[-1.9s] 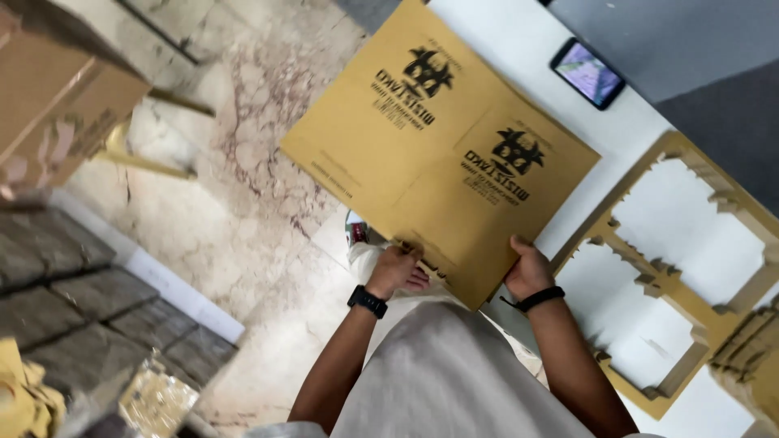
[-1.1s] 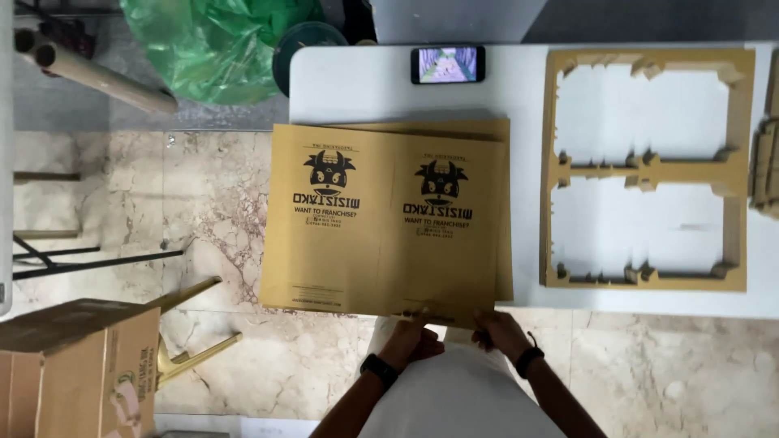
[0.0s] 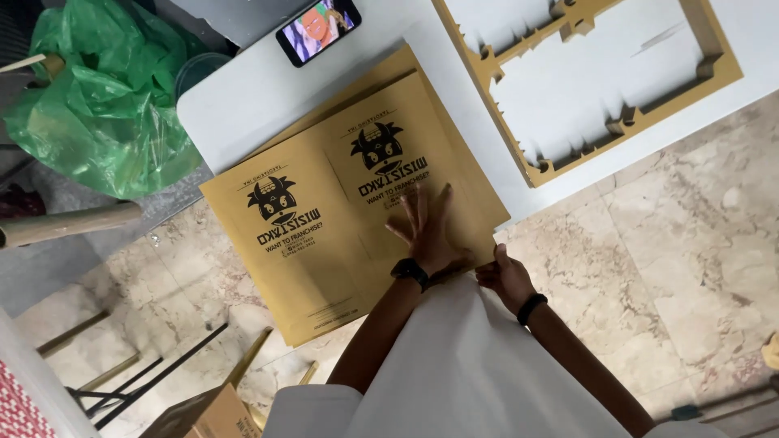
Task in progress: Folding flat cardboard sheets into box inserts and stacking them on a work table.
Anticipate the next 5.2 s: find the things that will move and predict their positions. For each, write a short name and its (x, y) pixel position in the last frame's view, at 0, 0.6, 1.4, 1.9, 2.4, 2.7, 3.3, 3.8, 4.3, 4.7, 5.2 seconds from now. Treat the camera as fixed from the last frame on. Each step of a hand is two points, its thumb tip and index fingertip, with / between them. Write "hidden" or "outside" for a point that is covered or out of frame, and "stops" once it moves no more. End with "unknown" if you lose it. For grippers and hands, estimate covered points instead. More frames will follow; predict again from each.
stack of printed die-cut cardboard sheets: (347, 207) (356, 202) (361, 197) (360, 198) (361, 195) (353, 202) (354, 202) (353, 204) (355, 202) (353, 202) (348, 211)
left hand: (472, 253)/(448, 188) (470, 258)/(455, 188) (473, 250)/(454, 187) (476, 248)/(453, 187) (452, 249)/(454, 188) (435, 240)/(448, 196) (438, 239)/(452, 192) (440, 241)/(455, 192) (479, 224)/(435, 181) (448, 247)/(435, 183) (434, 240)/(433, 185)
right hand: (499, 244)/(486, 258) (499, 249)/(477, 270) (496, 245)/(483, 271) (493, 239)/(483, 263) (481, 236)/(490, 264) (472, 261)/(486, 269) (483, 270)/(495, 269) (484, 263)/(492, 270) (486, 261)/(495, 263) (479, 247)/(492, 268) (474, 271)/(491, 266)

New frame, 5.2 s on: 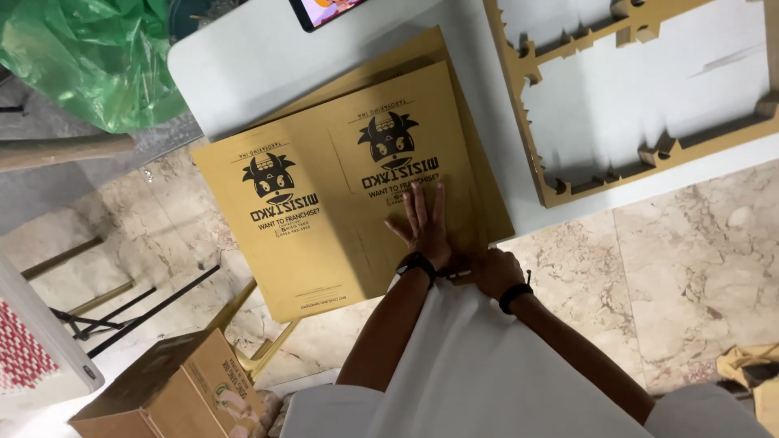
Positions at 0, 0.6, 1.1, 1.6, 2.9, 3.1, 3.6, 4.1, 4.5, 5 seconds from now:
left hand: (432, 240)/(440, 184) (437, 240)/(443, 183) (443, 217)/(446, 168) (461, 214)/(438, 148) (441, 214)/(418, 171) (456, 210)/(443, 191) (494, 228)/(483, 235) (463, 176)/(439, 180) (424, 124)/(364, 86) (424, 119)/(361, 79)
right hand: (467, 272)/(485, 269) (485, 281)/(480, 263) (469, 245)/(479, 224) (457, 245)/(473, 242) (465, 197)/(480, 161) (467, 195)/(481, 161) (461, 158)/(480, 176) (452, 103)/(461, 101) (459, 105)/(464, 105) (457, 100)/(464, 107)

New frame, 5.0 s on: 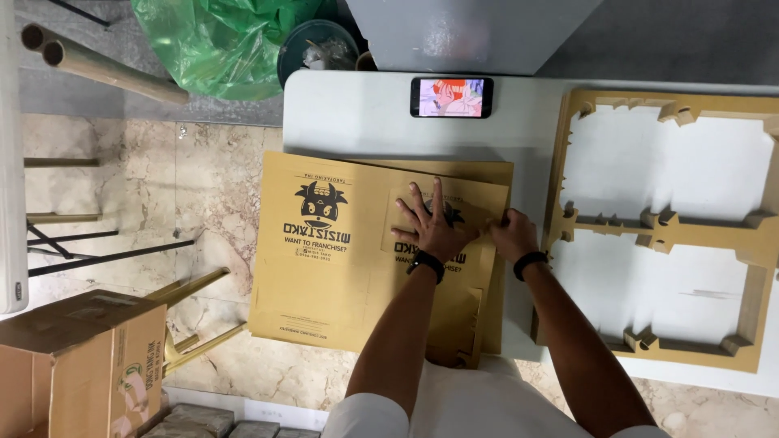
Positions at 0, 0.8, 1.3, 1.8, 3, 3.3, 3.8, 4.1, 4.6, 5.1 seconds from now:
left hand: (468, 228)/(435, 176) (465, 220)/(428, 179) (459, 226)/(434, 190) (473, 288)/(470, 226) (461, 276)/(478, 228) (461, 271)/(478, 225) (465, 276)/(472, 236) (472, 274)/(477, 222) (462, 273)/(477, 222) (461, 264)/(464, 230)
right hand: (495, 224)/(498, 232) (477, 199)/(492, 207) (465, 222)/(480, 217) (469, 234)/(468, 244) (479, 225)/(496, 255) (479, 225)/(489, 257) (483, 242)/(472, 279) (497, 222)/(474, 248) (484, 231)/(487, 253) (496, 244)/(486, 277)

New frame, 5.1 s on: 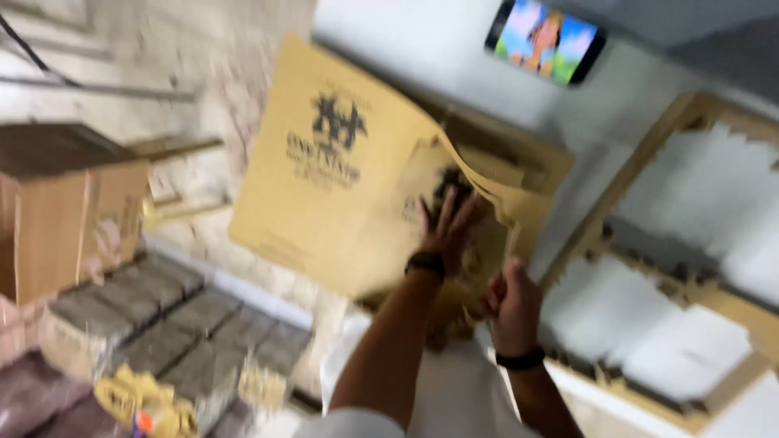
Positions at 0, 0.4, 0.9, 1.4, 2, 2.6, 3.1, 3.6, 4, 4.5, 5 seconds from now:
stack of printed die-cut cardboard sheets: (380, 195) (388, 199) (388, 213) (374, 213) (374, 204) (354, 204) (357, 209) (347, 210) (297, 215) (325, 206) (352, 214)
left hand: (469, 243)/(488, 211) (487, 258)/(498, 216) (458, 222)/(455, 207) (430, 150)/(445, 120) (429, 155)/(430, 136) (387, 177)/(383, 177) (373, 187)/(365, 189) (344, 188)/(342, 189) (284, 198)/(269, 206) (345, 182)/(344, 191) (385, 206)/(388, 166)
right hand: (519, 252)/(492, 280) (506, 240)/(501, 235) (506, 244)/(507, 238) (481, 262)/(487, 257) (480, 259)/(500, 263) (399, 211)/(390, 236) (392, 218)/(389, 236) (390, 216)/(389, 236) (382, 207)/(396, 234) (351, 252)/(363, 277) (336, 267)/(354, 290)

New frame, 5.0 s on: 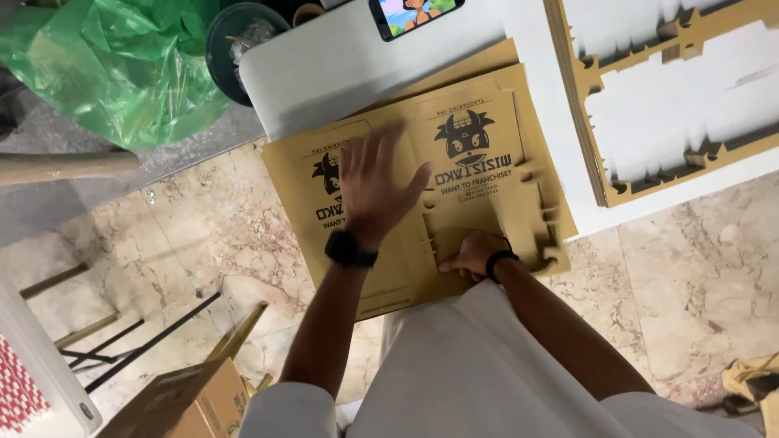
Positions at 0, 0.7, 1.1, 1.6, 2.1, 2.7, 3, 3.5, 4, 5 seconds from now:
stack of printed die-cut cardboard sheets: (411, 195) (418, 206) (418, 206) (421, 214) (412, 211) (415, 215) (410, 215) (406, 210) stops
left hand: (426, 170)/(405, 132) (433, 295)/(425, 291) (443, 299)/(430, 293) (455, 303)/(437, 293) (454, 295)/(438, 285) (447, 295)/(441, 290) (439, 296)/(430, 295) (422, 284)/(420, 279) (426, 290)/(433, 302) (447, 285)/(426, 293)
right hand: (434, 268)/(463, 275) (442, 274)/(468, 279) (448, 268)/(467, 272) (444, 270)/(466, 272) (442, 270)/(465, 269) (445, 269)/(469, 269) (443, 269)/(468, 268) (445, 265)/(469, 270) (450, 257)/(462, 261) (439, 266)/(464, 264)

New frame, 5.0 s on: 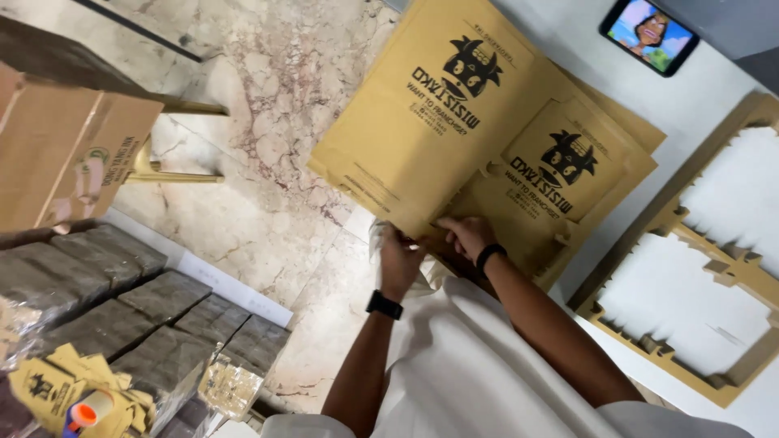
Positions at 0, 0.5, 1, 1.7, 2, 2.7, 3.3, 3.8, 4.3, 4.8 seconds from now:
stack of printed die-cut cardboard sheets: (482, 148) (487, 154) (490, 134) (483, 146) (488, 144) (479, 139) (477, 164) (485, 161) (506, 171) (527, 184)
left hand: (429, 237)/(405, 226) (445, 236)/(425, 230) unknown
right hand: (434, 220)/(448, 241) (441, 231)/(445, 235) (417, 220)/(427, 221) (434, 238)/(455, 253) (431, 242)/(445, 240) (449, 257)/(458, 256) (505, 256)/(509, 271) (517, 302)/(526, 309) (534, 313)/(542, 318) (505, 314)/(499, 311)

